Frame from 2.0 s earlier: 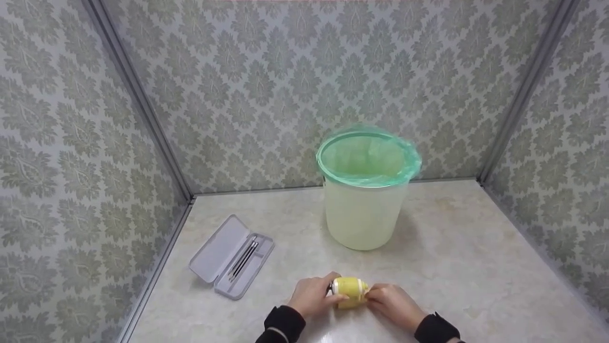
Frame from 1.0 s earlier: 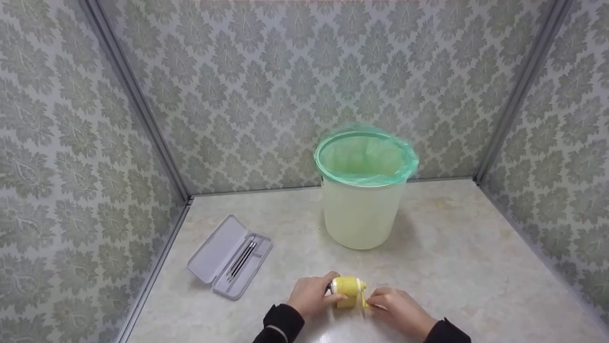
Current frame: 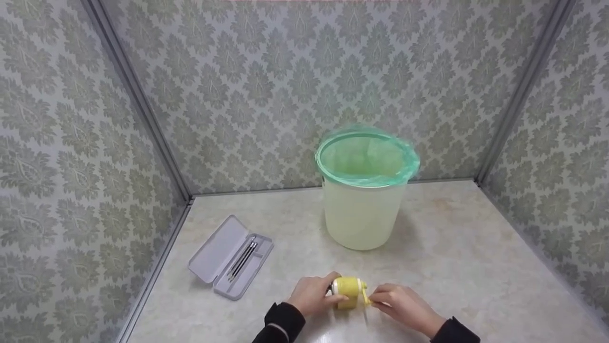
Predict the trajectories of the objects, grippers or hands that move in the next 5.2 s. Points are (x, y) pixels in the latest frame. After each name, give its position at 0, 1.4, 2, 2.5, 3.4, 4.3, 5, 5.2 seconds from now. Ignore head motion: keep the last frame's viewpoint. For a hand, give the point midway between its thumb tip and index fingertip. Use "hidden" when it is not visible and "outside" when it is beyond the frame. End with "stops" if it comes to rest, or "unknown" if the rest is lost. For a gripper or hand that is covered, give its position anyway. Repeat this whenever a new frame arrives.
right hand: (365, 302) (365, 287) (363, 278) (362, 272) (359, 267) stops

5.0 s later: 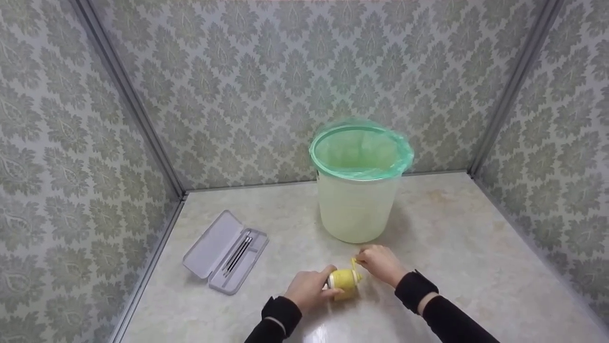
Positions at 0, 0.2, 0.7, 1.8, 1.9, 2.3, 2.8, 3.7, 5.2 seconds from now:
right hand: (353, 260) (353, 261) (352, 265) (356, 284) (356, 285) (355, 288) (354, 291) (356, 296) (359, 280)

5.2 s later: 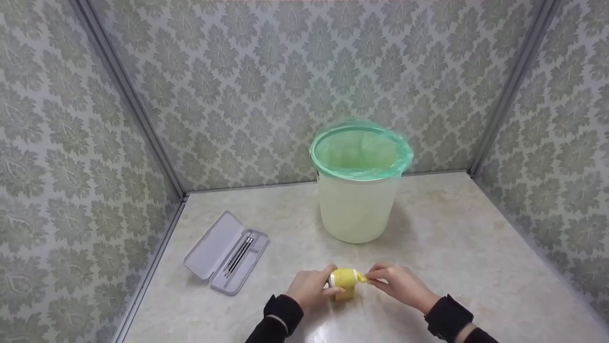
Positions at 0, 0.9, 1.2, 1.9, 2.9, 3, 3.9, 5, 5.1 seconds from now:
right hand: (360, 280) (360, 273) (359, 270) (356, 261) (352, 260) (352, 260) (352, 263) (356, 288) (356, 288)

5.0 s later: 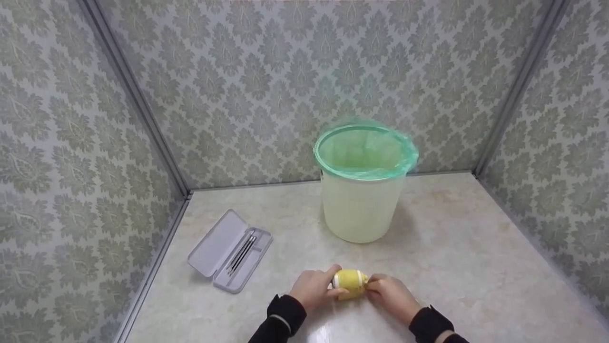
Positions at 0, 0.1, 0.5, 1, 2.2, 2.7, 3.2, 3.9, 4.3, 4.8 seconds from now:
right hand: (358, 288) (359, 288) (360, 290) (361, 292) (366, 292) (366, 282) (363, 270) (363, 266) (359, 259) (358, 259)

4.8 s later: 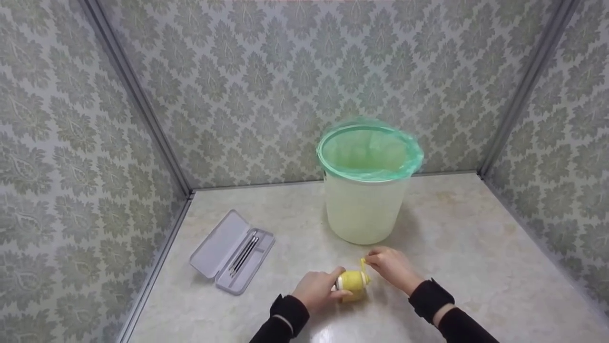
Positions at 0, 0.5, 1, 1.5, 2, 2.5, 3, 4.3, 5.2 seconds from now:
right hand: (361, 261) (360, 263) (359, 266) (365, 282) (363, 293) (367, 297) (367, 297) (363, 261) (361, 263)

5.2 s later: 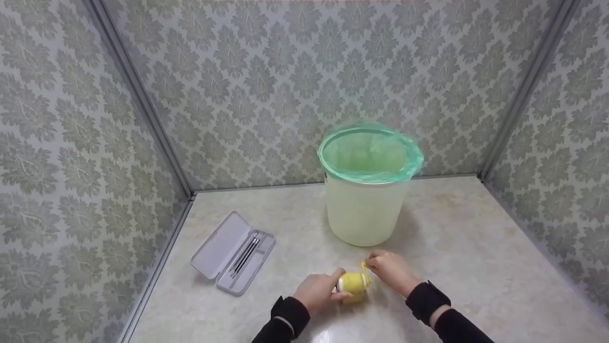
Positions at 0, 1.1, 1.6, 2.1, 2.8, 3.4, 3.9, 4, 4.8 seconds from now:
right hand: (362, 265) (363, 279) (364, 292) (364, 295) (366, 300) (370, 291) (369, 280) (369, 276) (363, 264)

